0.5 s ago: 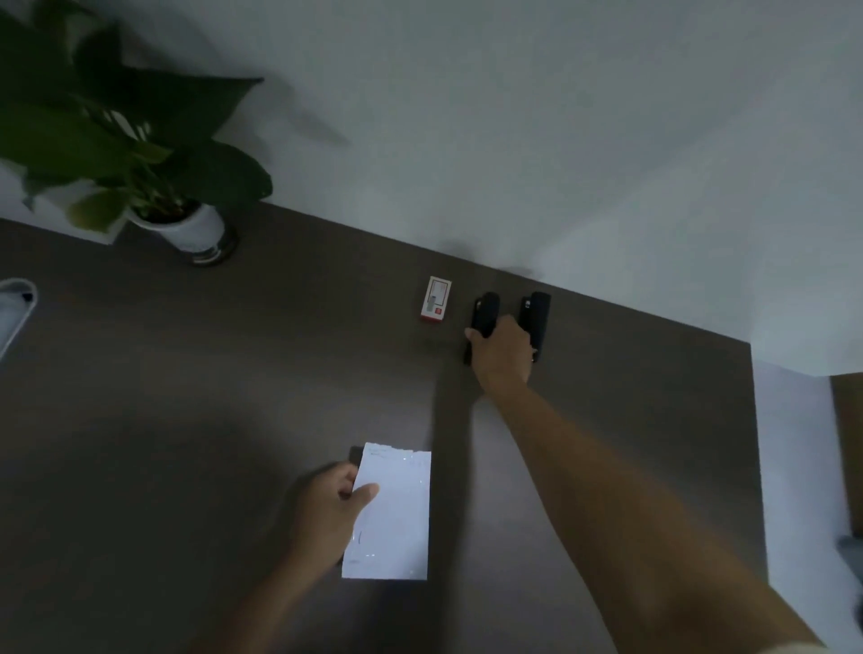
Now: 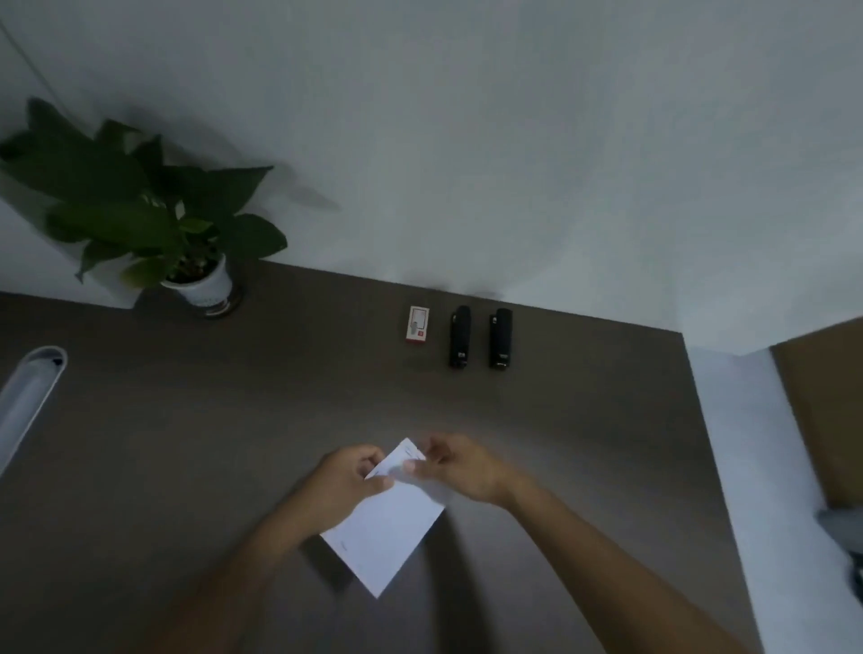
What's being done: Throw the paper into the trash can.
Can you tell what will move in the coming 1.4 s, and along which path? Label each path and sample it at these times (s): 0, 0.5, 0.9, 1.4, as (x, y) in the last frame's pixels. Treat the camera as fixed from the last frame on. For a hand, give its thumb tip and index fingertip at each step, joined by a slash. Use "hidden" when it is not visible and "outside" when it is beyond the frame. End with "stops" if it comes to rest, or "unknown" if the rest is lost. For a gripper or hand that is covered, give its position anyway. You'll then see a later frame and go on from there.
white sheet of paper: (384, 519) (544, 609) outside outside
left hand: (390, 482)/(381, 484) (501, 580)/(491, 585) outside outside
right hand: (398, 463)/(408, 468) (600, 626)/(607, 647) outside outside

